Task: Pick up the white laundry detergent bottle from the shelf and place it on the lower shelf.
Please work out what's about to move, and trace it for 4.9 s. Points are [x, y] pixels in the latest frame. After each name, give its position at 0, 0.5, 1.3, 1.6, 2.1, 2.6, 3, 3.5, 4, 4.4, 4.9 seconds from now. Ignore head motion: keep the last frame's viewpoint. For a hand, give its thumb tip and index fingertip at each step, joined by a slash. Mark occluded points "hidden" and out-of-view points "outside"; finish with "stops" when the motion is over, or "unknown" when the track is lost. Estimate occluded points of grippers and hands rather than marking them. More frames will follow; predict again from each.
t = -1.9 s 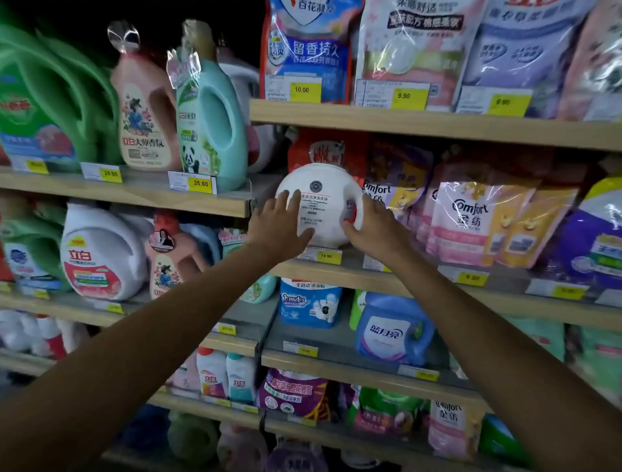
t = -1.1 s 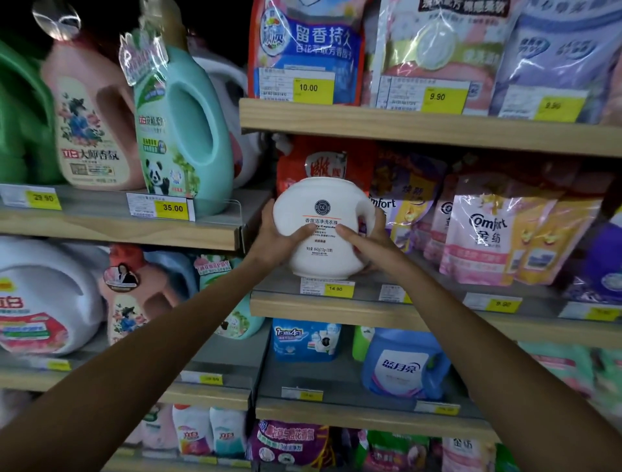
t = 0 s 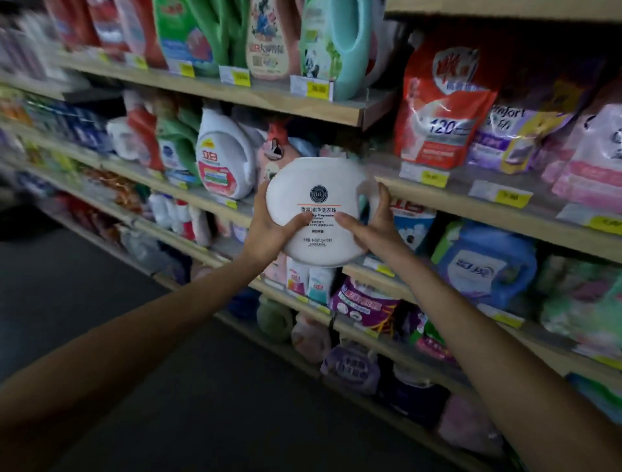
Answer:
white laundry detergent bottle: [321, 211] [155, 198] [82, 155] [61, 140] [63, 119] [85, 101] [94, 99] [99, 100] [103, 99] stops
left hand: [307, 213]/[279, 183] [138, 200]/[115, 179] [69, 152]/[48, 141] [46, 135]/[31, 130] [53, 116]/[46, 107] [81, 106]/[81, 95] [89, 102]/[91, 89] [95, 107]/[97, 95] [100, 106]/[98, 92] [99, 105]/[100, 99] [101, 106]/[105, 103]
right hand: [335, 215]/[374, 183] [169, 199]/[211, 166] [94, 153]/[125, 138] [72, 139]/[101, 126] [72, 121]/[103, 113] [80, 102]/[118, 101] [97, 106]/[126, 98] [103, 110]/[131, 103] stops

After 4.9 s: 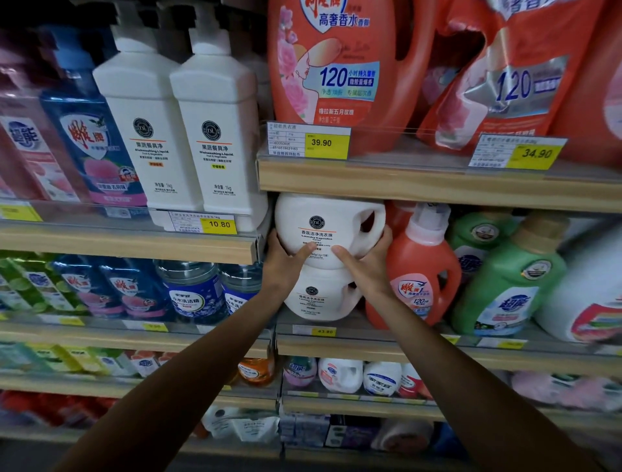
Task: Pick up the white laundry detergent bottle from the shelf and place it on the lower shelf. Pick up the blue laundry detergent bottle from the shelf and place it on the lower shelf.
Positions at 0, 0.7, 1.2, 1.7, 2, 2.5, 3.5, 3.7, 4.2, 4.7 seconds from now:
left hand: [313, 242]/[284, 227] [319, 269]/[293, 250] [354, 305]/[344, 280] [512, 360]/[489, 327] outside outside outside outside outside outside
right hand: [333, 247]/[379, 224] [350, 269]/[359, 257] [402, 314]/[406, 296] [579, 380]/[574, 359] outside outside outside outside outside outside

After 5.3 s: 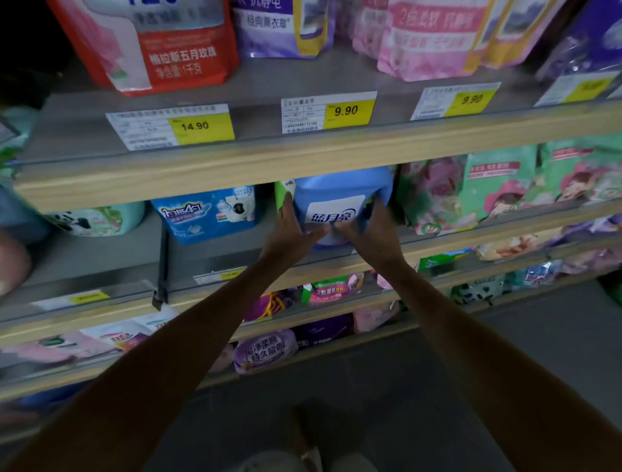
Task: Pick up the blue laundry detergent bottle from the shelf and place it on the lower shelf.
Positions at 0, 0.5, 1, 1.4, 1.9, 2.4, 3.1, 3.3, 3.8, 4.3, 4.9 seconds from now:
blue laundry detergent bottle: [338, 202] [340, 206] [308, 208] [285, 215] [269, 218] [261, 223] [183, 426] outside outside outside outside
left hand: [329, 228]/[299, 197] [334, 221]/[303, 191] [304, 227]/[277, 201] [287, 237]/[277, 215] [273, 251]/[266, 243] [270, 262]/[258, 240] outside/[73, 462] outside outside outside outside
right hand: [338, 221]/[365, 201] [351, 224]/[373, 196] [323, 217]/[347, 184] [322, 187]/[325, 180] [307, 202]/[311, 189] [307, 215]/[310, 196] [262, 372]/[258, 339] [178, 446]/[178, 413] outside outside outside

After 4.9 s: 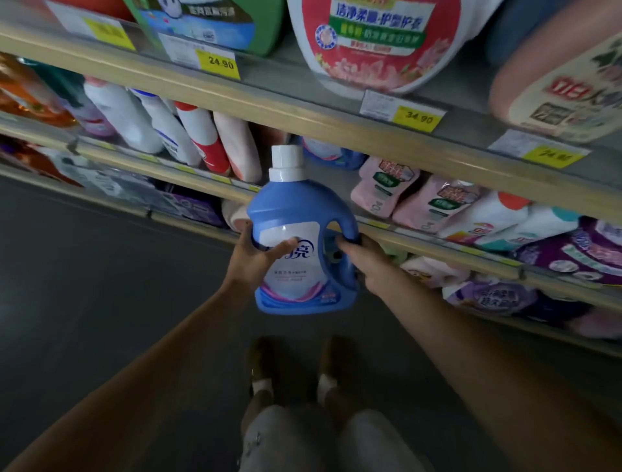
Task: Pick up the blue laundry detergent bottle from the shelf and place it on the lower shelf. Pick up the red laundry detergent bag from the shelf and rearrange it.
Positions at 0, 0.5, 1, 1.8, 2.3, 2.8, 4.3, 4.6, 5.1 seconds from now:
blue laundry detergent bottle: [302, 243] [284, 180] [286, 158] [299, 159] [298, 173] stops
left hand: [298, 242]/[279, 226] [291, 189]/[278, 167] [295, 172]/[283, 140] [299, 178]/[290, 146] [288, 218]/[270, 193] [278, 245]/[263, 208] unknown
right hand: [333, 235]/[335, 239] [327, 193]/[327, 194] [330, 171]/[334, 165] [336, 177]/[344, 169] [318, 212]/[331, 206] [310, 248]/[329, 233] unknown

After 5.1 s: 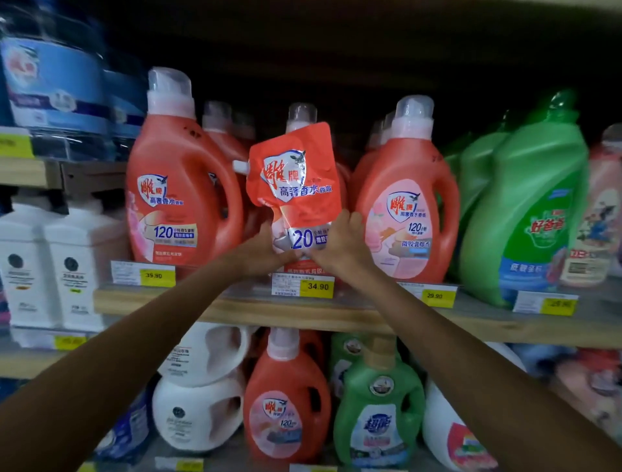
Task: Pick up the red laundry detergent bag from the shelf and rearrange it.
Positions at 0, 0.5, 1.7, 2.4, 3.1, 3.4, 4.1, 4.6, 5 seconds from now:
red laundry detergent bag: [297, 197] [294, 197] [408, 156] outside outside outside outside outside outside
left hand: [305, 253]/[289, 224] [297, 251]/[282, 219] [384, 226]/[359, 190] outside outside outside outside outside outside
right hand: [301, 250]/[338, 212] [293, 261]/[326, 215] [390, 225]/[411, 200] outside outside outside outside outside outside

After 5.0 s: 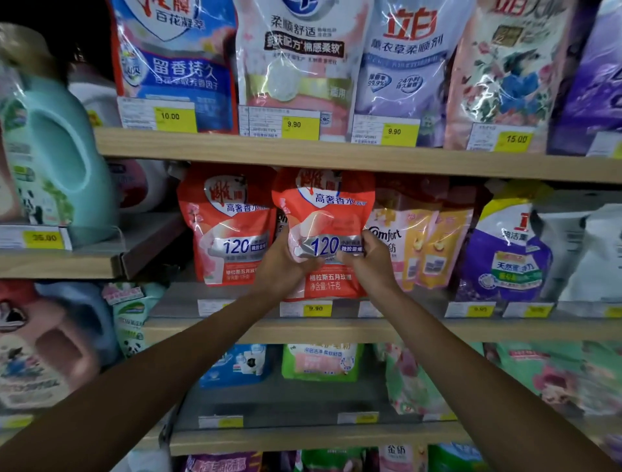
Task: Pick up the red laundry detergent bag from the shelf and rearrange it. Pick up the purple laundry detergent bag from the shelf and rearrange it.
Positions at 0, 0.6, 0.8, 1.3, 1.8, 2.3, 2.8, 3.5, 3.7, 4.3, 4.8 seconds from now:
red laundry detergent bag: [324, 232] [320, 232] [312, 233] [247, 230] [222, 229] [217, 230] [216, 232] [216, 232] [216, 232] [216, 232] hidden
left hand: [324, 262]/[308, 230] [318, 275]/[307, 239] [309, 270]/[299, 238] [245, 269]/[236, 237] [220, 274]/[204, 239] [219, 283]/[187, 262] [239, 322]/[215, 297] [351, 390]/[333, 352] [363, 429]/[342, 385] [502, 430]/[468, 388] outside/[611, 334]
right hand: [337, 253]/[342, 240] [331, 261]/[334, 248] [322, 259]/[325, 247] [262, 257]/[264, 246] [236, 264]/[243, 250] [239, 274]/[249, 260] [286, 313]/[285, 302] [390, 372]/[386, 358] [405, 397]/[405, 387] [545, 409]/[529, 388] outside

